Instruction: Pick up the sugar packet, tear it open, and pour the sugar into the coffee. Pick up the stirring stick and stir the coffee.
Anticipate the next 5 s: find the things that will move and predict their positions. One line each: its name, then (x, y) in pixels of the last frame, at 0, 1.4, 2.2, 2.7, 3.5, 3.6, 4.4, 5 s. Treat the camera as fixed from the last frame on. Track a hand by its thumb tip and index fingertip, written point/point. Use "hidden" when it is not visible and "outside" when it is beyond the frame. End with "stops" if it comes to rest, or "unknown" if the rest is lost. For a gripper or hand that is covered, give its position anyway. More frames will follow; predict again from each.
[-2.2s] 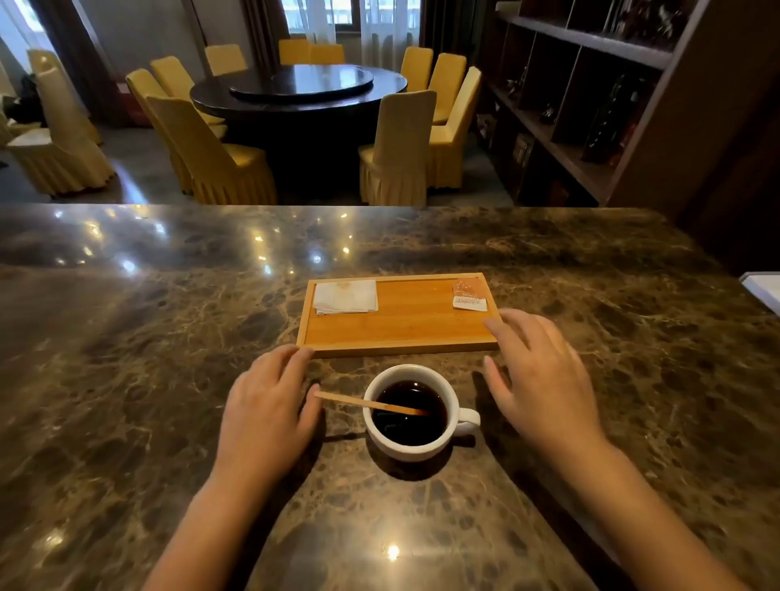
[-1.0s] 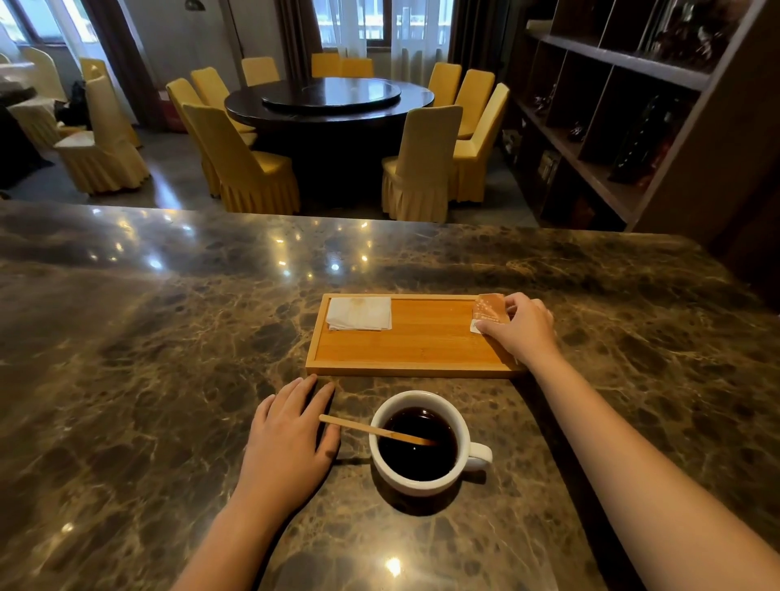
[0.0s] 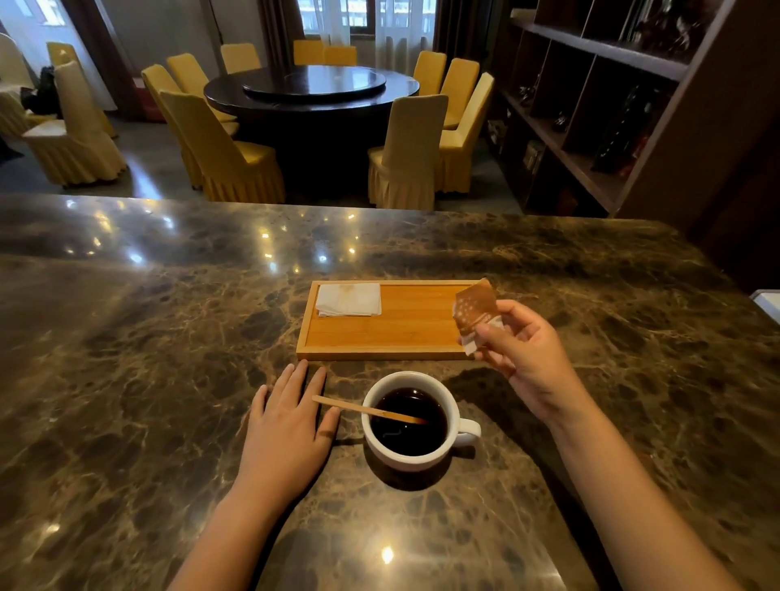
brown and white sugar packet: (477, 316) (458, 349) (483, 294) (470, 295) (466, 302) stops
wooden stirring stick: (369, 411) (369, 411) (369, 411) (369, 411) (369, 411) (369, 411) (436, 369) (460, 413)
right hand: (474, 325)/(473, 308) (469, 342)/(457, 338) (494, 291)/(494, 285) (475, 291)/(484, 289) (450, 308)/(444, 290) (407, 330)/(402, 305) (428, 347)/(422, 339) (468, 405)/(461, 400)

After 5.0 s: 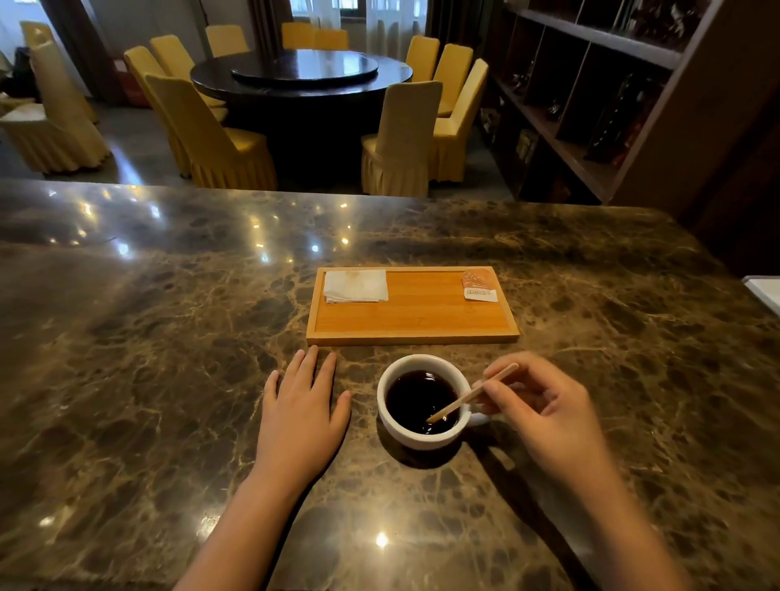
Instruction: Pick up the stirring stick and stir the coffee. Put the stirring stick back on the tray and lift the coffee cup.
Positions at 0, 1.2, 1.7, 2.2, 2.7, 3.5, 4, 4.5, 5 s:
wooden stirring stick: (473, 394) (469, 368) (464, 394) (487, 384) (451, 385) (485, 395) (523, 360) (412, 268) (354, 288)
right hand: (483, 385)/(478, 379) (481, 365)/(473, 359) (470, 380)/(464, 381) (501, 375)/(490, 376) (471, 377)/(460, 376) (517, 373)/(509, 376) (560, 339)/(549, 337) (426, 259)/(414, 247) (363, 314)/(346, 296)

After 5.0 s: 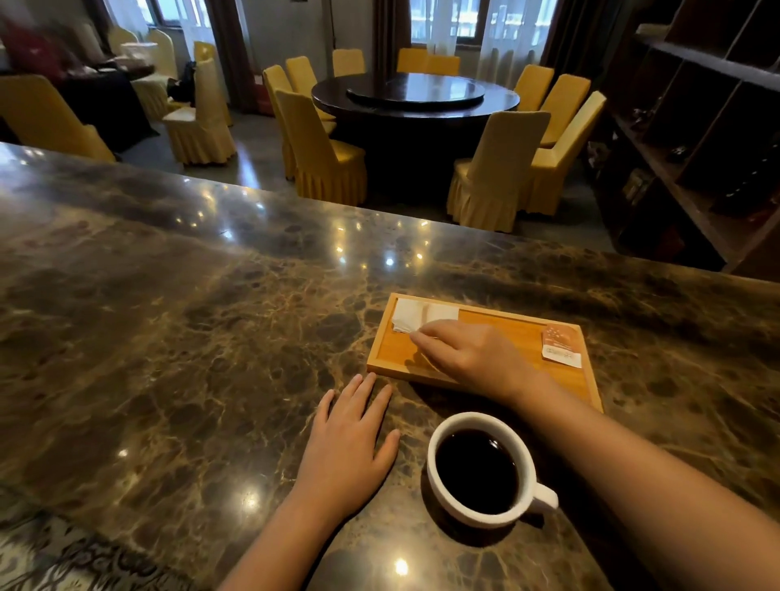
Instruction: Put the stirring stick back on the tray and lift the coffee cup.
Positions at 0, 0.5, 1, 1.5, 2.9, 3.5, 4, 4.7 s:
wooden stirring stick: (423, 324) (417, 339) (417, 346) stops
white coffee cup: (480, 469) (480, 469) (480, 469) (478, 470) (520, 305) (500, 324) stops
right hand: (428, 352)/(413, 330) (411, 385)/(407, 363) (520, 409)/(507, 381) (532, 495)/(525, 507) (566, 312)/(552, 327) (542, 322)/(533, 340) (543, 322)/(534, 330) (557, 322)/(556, 318)

